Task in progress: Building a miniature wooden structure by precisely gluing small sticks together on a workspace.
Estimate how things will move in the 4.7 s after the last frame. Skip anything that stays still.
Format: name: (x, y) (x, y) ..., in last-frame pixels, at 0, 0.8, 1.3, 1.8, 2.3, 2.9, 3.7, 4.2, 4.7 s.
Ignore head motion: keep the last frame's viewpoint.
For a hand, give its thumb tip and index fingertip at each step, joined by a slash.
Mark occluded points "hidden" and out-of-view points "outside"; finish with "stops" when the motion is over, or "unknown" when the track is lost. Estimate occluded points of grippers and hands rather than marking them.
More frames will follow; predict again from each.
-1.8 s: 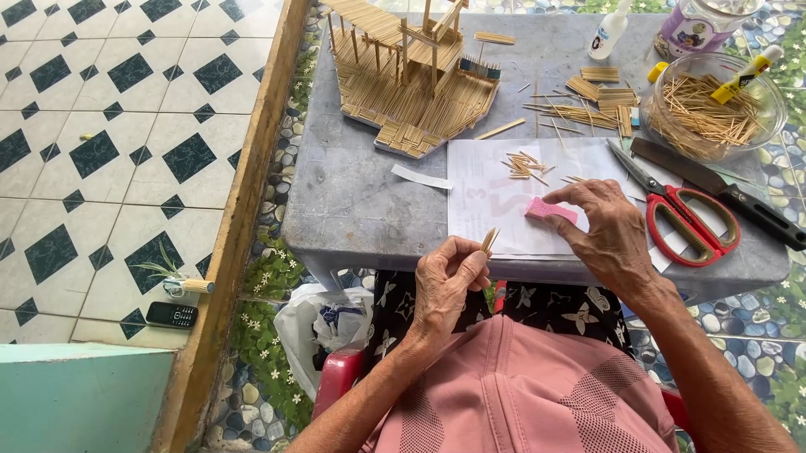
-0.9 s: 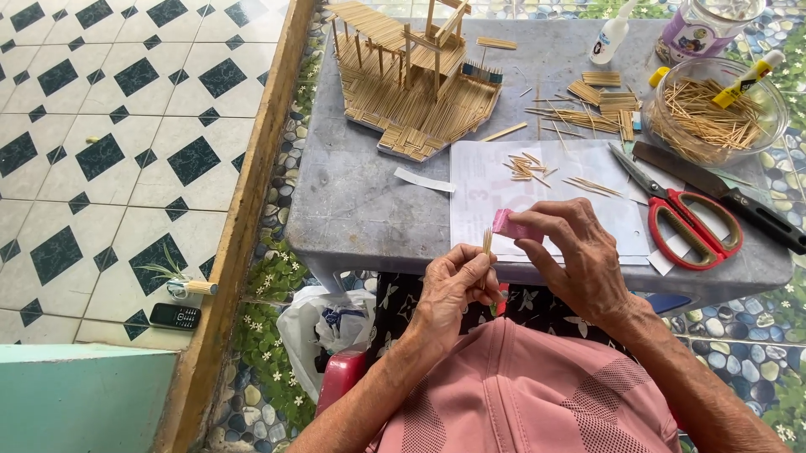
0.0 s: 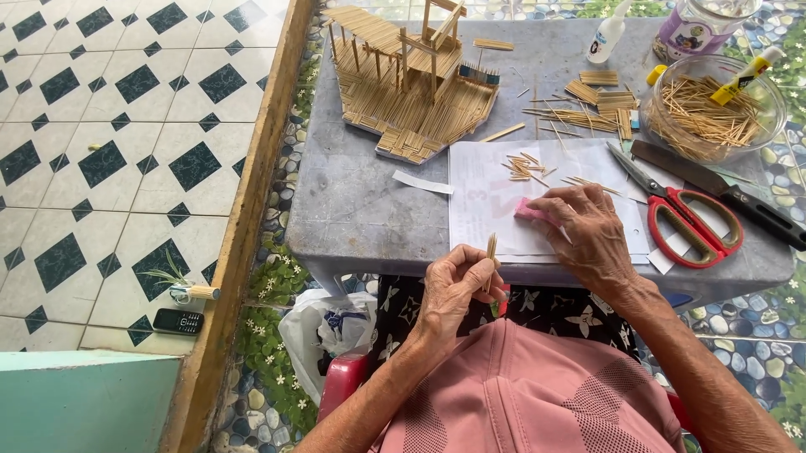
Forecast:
pink rectangular block: (536, 211) (539, 212) (539, 212) (539, 212) (539, 216) (510, 232) (540, 215) stops
small bundle of toothpicks: (491, 253) (492, 262) (486, 252) (474, 247) (479, 250) (488, 252) stops
left hand: (493, 261)/(496, 267) (498, 267)/(496, 276) (475, 243)/(492, 265) (487, 254)/(490, 256) (495, 266)/(494, 259) stops
right hand: (534, 221)/(532, 206) (510, 246)/(486, 230) (504, 254)/(495, 255) (492, 264)/(488, 276) (534, 220)/(530, 207) (517, 243)/(499, 236) (700, 427)/(725, 435) unknown

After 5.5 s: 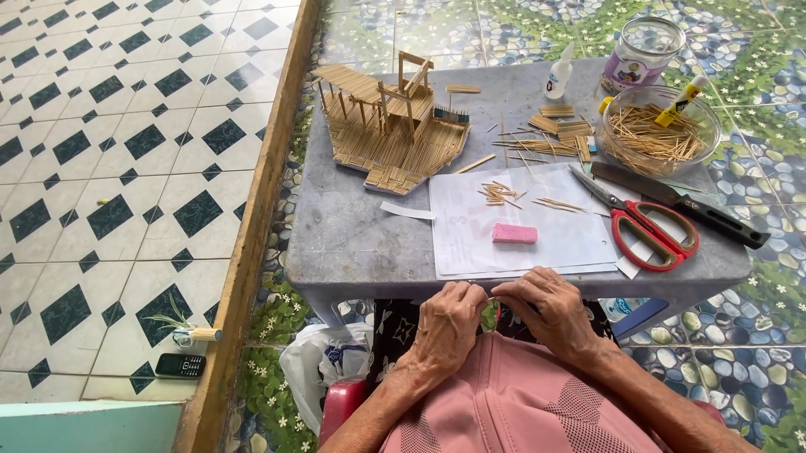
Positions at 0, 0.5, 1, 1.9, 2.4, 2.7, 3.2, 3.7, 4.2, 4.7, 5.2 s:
left hand: (479, 297)/(479, 304) (481, 293)/(480, 300) (485, 293)/(482, 301) (473, 287)/(468, 268) stops
right hand: (499, 297)/(497, 291) (502, 299)/(503, 294) (503, 296)/(504, 293) (576, 205)/(581, 206) (574, 204)/(579, 204) (566, 192)/(569, 193) (526, 172)/(539, 176) (540, 156)/(545, 156) (576, 128)/(571, 128) (579, 144)/(571, 148) (557, 143)/(555, 144)

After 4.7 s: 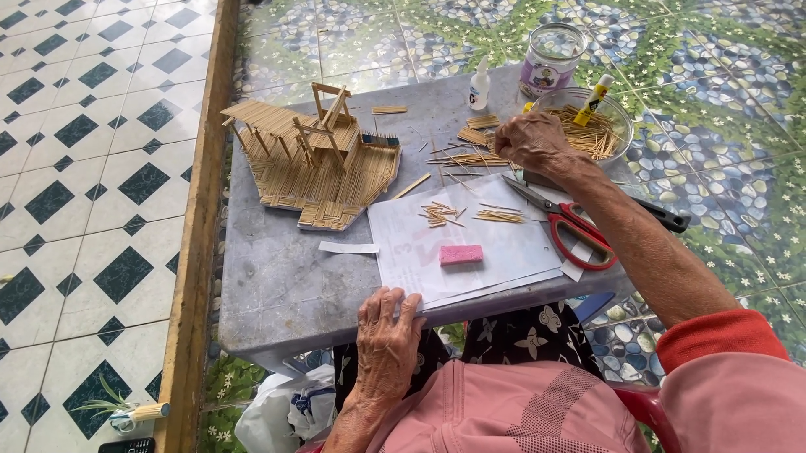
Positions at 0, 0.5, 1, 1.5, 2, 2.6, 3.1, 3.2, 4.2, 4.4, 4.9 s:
thin bunch of toothpicks: hidden hidden hidden hidden hidden hidden hidden hidden (445, 271) (429, 309) (423, 316)
left hand: (420, 313)/(416, 296) (421, 313)/(416, 296) (419, 312)/(416, 295) (420, 313)/(416, 296) (419, 312)/(415, 297) (421, 313)/(416, 296) (421, 313)/(416, 297) (420, 313)/(417, 296) (422, 309)/(422, 296) (429, 317)/(429, 307) (430, 316)/(431, 316)
right hand: (507, 150)/(501, 155) (487, 152)/(485, 153) (485, 149)/(484, 150) (489, 152)/(490, 155) (485, 152)/(487, 153) (484, 149)/(483, 153) (478, 148)/(479, 147) (479, 141)/(481, 138) (450, 284)/(452, 288) (435, 329)/(440, 328) (430, 337)/(433, 334)

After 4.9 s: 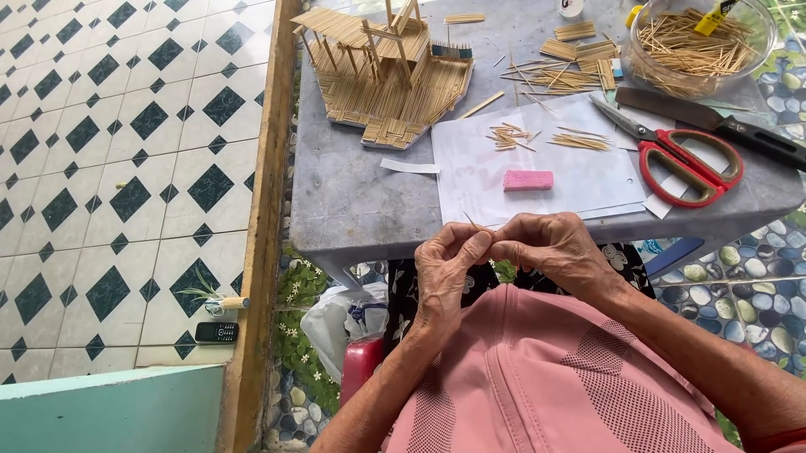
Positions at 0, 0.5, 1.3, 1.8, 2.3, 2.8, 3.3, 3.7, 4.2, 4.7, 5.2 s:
thin bunch of toothpicks: (481, 230) (492, 242) (504, 252) (510, 238) (496, 246) (488, 241) (488, 240) (497, 240) stops
left hand: (489, 231)/(489, 232) (503, 243)/(502, 246) (512, 250)/(508, 255) (503, 252)/(500, 254) (501, 242)/(500, 246) (496, 239)/(494, 242) (499, 241)/(495, 241) (500, 247)/(498, 246) (492, 244)/(491, 243) (488, 245)/(487, 248) (485, 245)/(484, 248)
right hand: (487, 251)/(490, 249) (494, 247)/(496, 228) (507, 226)/(503, 217) (543, 193)/(538, 195) (498, 231)/(501, 229) (486, 279)/(489, 196) (480, 277)/(481, 203) (500, 235)/(499, 220) (499, 236)/(501, 229) (509, 235)/(510, 233) (551, 197)/(551, 201)

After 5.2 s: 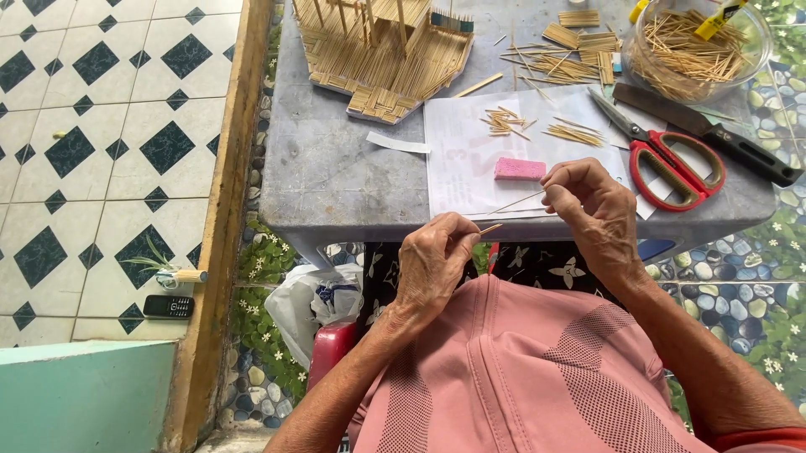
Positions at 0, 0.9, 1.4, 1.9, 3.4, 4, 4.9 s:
pink rectangular block: (520, 170) (520, 170) (520, 170) (520, 170) (520, 170) (520, 170) (478, 215)
thin bunch of toothpicks: (487, 229) (489, 223) (490, 227) (488, 229) (483, 230) (490, 232) (473, 240)
left hand: (475, 234)/(474, 237) (480, 228)/(479, 230) (482, 234)/(481, 235) (484, 234)/(483, 234) (490, 232)/(490, 231) (489, 246)/(492, 239) (482, 240)/(476, 230)
right hand: (549, 188)/(549, 193) (517, 213)/(522, 215) (511, 214)/(507, 218) (495, 227)/(496, 227) (471, 268)/(482, 193) (515, 197)/(518, 182) (497, 219)/(481, 204)

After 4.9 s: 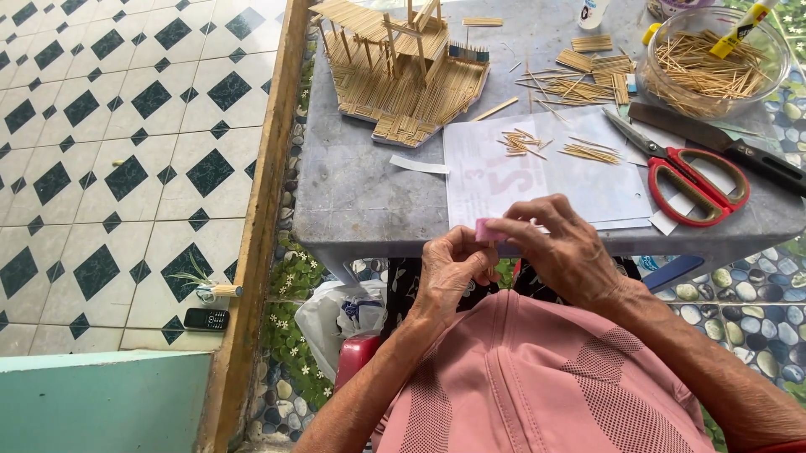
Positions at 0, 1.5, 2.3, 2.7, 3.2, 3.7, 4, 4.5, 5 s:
pink rectangular block: (496, 230) (537, 190) (537, 190) (537, 190) (537, 190) (537, 190) (533, 194) (498, 226) (536, 193)
thin bunch of toothpicks: (491, 254) (509, 241) (511, 237) (510, 242) (487, 235) (486, 230) (490, 232) (493, 248) (493, 234)
left hand: (500, 254)/(494, 245) (509, 253)/(508, 247) (505, 254)/(507, 250) (506, 258)/(508, 252) (492, 241)/(493, 241) (491, 240)/(492, 239) (497, 249)/(496, 239) stops
right hand: (514, 234)/(498, 220) (510, 225)/(513, 229) (522, 220)/(520, 216) (518, 226)/(518, 225) (497, 277)/(498, 200) (500, 252)/(504, 195) (532, 205)/(530, 186) (508, 227)/(498, 219) (536, 197)/(532, 189)

